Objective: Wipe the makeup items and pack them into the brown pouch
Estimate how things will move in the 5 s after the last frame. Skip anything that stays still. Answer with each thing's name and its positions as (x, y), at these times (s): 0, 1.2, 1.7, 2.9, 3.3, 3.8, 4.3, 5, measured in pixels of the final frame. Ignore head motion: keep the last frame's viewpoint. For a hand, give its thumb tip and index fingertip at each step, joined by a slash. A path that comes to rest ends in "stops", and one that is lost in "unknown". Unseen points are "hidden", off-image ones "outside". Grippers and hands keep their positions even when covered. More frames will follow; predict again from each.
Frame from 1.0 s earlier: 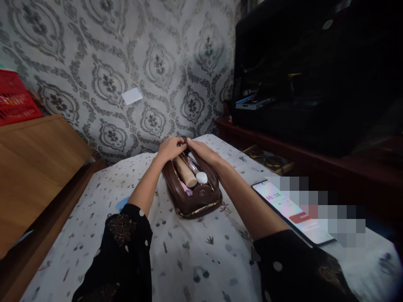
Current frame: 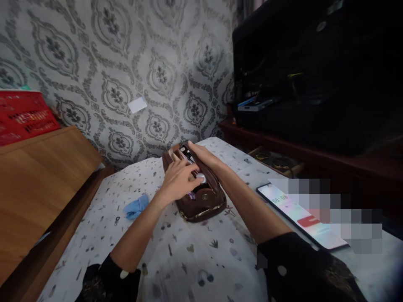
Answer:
left hand: (201, 177)/(198, 173) (174, 154)/(179, 153) (174, 152)/(177, 151) unknown
right hand: (185, 140)/(183, 153) (187, 139)/(182, 150) (186, 140)/(183, 151) (186, 143)/(182, 146) (186, 145)/(183, 145) (184, 148)/(183, 145) (185, 144)/(182, 144) (189, 150)/(184, 149)

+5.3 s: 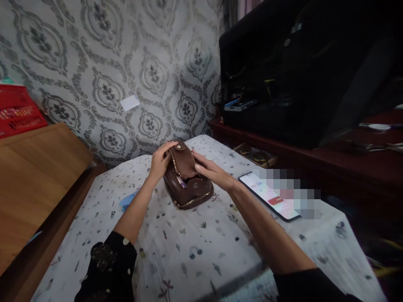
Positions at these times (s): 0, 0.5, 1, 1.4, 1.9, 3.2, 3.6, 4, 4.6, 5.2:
left hand: (176, 150)/(179, 144) (173, 156)/(179, 149) (177, 164)/(184, 151) (177, 164)/(182, 149) (176, 164)/(181, 148) (176, 163)/(181, 150) (160, 154)/(163, 144) (164, 148)/(163, 143) (171, 148)/(166, 142) (178, 140)/(183, 135)
right hand: (191, 166)/(185, 150) (189, 179)/(190, 150) (191, 179)/(191, 150) (192, 167)/(193, 151) (194, 163)/(192, 152) (178, 172)/(189, 154) (174, 176)/(188, 154) (173, 176)/(187, 153) (167, 165)/(181, 143) (171, 165)/(180, 148)

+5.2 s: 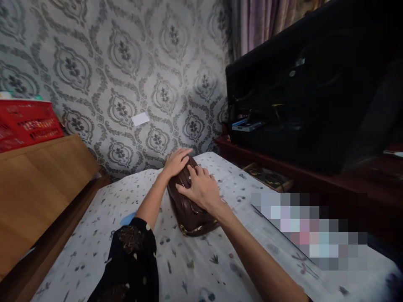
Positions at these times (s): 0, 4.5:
left hand: (186, 157)/(191, 152) (171, 154)/(169, 154)

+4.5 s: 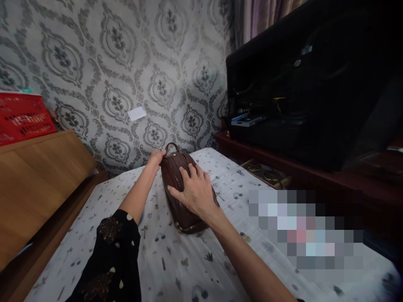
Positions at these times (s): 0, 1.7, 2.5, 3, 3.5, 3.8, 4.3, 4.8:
right hand: (171, 185)/(182, 167) (171, 187)/(182, 169) (173, 188)/(182, 174) (174, 188)/(182, 174) (182, 190)/(188, 177) (182, 190)/(188, 177) (187, 191)/(192, 177) (186, 191)/(192, 177)

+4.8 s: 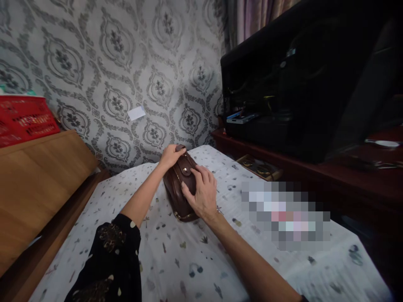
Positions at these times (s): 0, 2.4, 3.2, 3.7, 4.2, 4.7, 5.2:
right hand: (184, 182)/(189, 170) (183, 184)/(189, 172) (182, 184)/(189, 172) (204, 177)/(196, 169) (189, 160)/(180, 157) (187, 150)/(186, 159) (187, 151)/(188, 158)

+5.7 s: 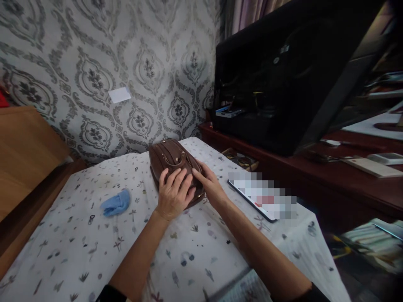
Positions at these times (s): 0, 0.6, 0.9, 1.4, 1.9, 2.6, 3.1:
brown leather pouch: (176, 170) (177, 171) (182, 177) (179, 178) (179, 178) (181, 179) (178, 176)
left hand: (193, 186)/(193, 176) (192, 186)/(193, 177) (179, 163)/(183, 148) (187, 158)/(189, 152) (181, 149)/(183, 146) (190, 155)/(188, 159) (166, 153)/(163, 154)
right hand: (192, 169)/(191, 160) (191, 171)/(191, 157) (188, 176)/(191, 156) (187, 177)/(197, 155) (188, 177)/(193, 156) (189, 176)/(192, 156) (180, 184)/(191, 157)

